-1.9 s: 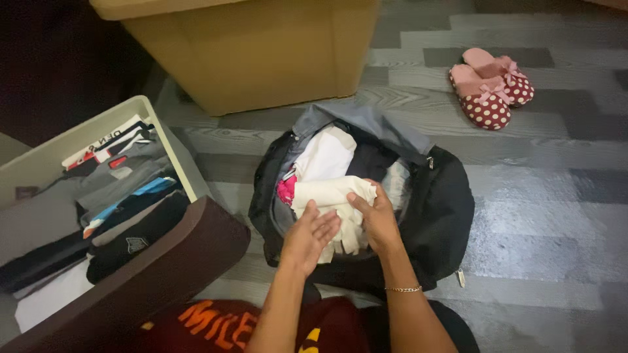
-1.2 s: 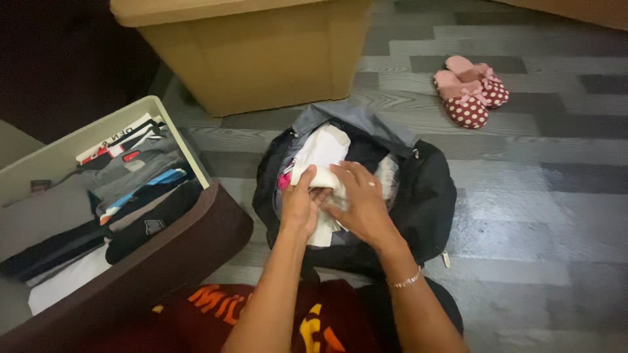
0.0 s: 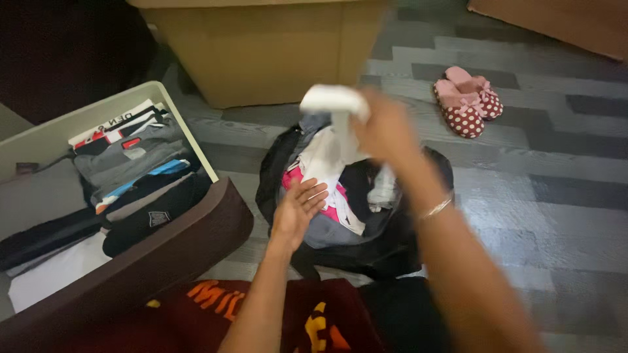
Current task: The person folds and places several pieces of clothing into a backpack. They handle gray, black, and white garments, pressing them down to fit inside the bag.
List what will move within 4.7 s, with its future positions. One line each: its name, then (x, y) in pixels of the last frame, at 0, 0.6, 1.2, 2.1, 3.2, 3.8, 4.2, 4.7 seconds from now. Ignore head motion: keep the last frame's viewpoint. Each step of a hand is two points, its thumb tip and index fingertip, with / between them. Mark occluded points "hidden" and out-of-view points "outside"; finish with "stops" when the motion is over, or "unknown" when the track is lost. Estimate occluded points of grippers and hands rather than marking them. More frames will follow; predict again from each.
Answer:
cream white garment: (334, 132) (314, 198) (314, 200) (312, 200) (303, 197) (302, 192) (319, 156) (318, 205)
left hand: (291, 180)/(316, 182) (281, 227)/(286, 225) (282, 235)/(285, 230) (292, 220)/(282, 223) (310, 187)/(313, 172) (303, 165)/(313, 152) (300, 171)/(319, 156) (304, 269)/(313, 260)
right hand: (350, 122)/(354, 98) (296, 245)/(297, 223) (296, 220)/(291, 195) (341, 202)/(342, 181) (325, 224)/(313, 185) (327, 202)/(329, 187) (353, 148)/(352, 134) (357, 197)/(354, 178)

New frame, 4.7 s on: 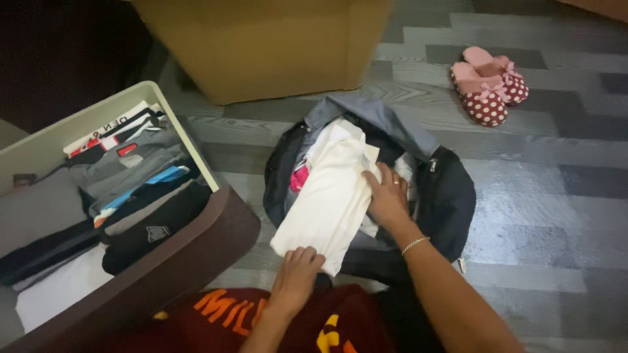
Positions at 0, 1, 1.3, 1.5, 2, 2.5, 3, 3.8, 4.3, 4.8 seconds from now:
cream white garment: (326, 204) (335, 207) (328, 217) (333, 213) (337, 206) (341, 201) (336, 196) (335, 202) (340, 197) (334, 199)
left hand: (312, 272)/(321, 262) (327, 253)/(332, 239) (330, 215)/(339, 219) (310, 207)/(331, 223) (320, 200)/(320, 200) (321, 175)/(309, 178) (336, 200)/(337, 176) (332, 203)/(323, 174) (341, 177)/(341, 152) (335, 189)/(334, 167)
right hand: (367, 194)/(365, 173) (335, 283)/(332, 265) (335, 287)/(334, 274) (346, 251)/(342, 243) (355, 189)/(351, 186) (373, 177)/(382, 171) (340, 195)/(344, 174) (348, 201)/(356, 182) (347, 185)/(354, 164) (338, 198)/(349, 176)

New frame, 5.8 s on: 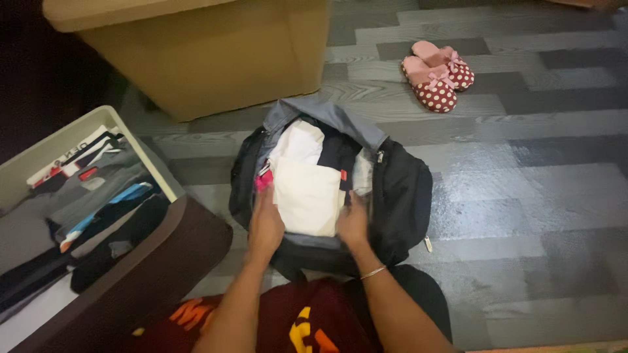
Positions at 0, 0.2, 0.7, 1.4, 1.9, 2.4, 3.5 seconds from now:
left hand: (276, 205)/(268, 183) (277, 212)/(260, 198) (288, 213)/(279, 219) (280, 202)/(291, 204) (256, 213)/(290, 202) (270, 217)/(279, 211) (299, 213)/(293, 187)
right hand: (345, 208)/(350, 191) (346, 210)/(348, 203) (339, 214)/(340, 219) (317, 220)/(307, 193) (301, 228)/(300, 200) (283, 223)/(289, 197) (330, 199)/(340, 177)

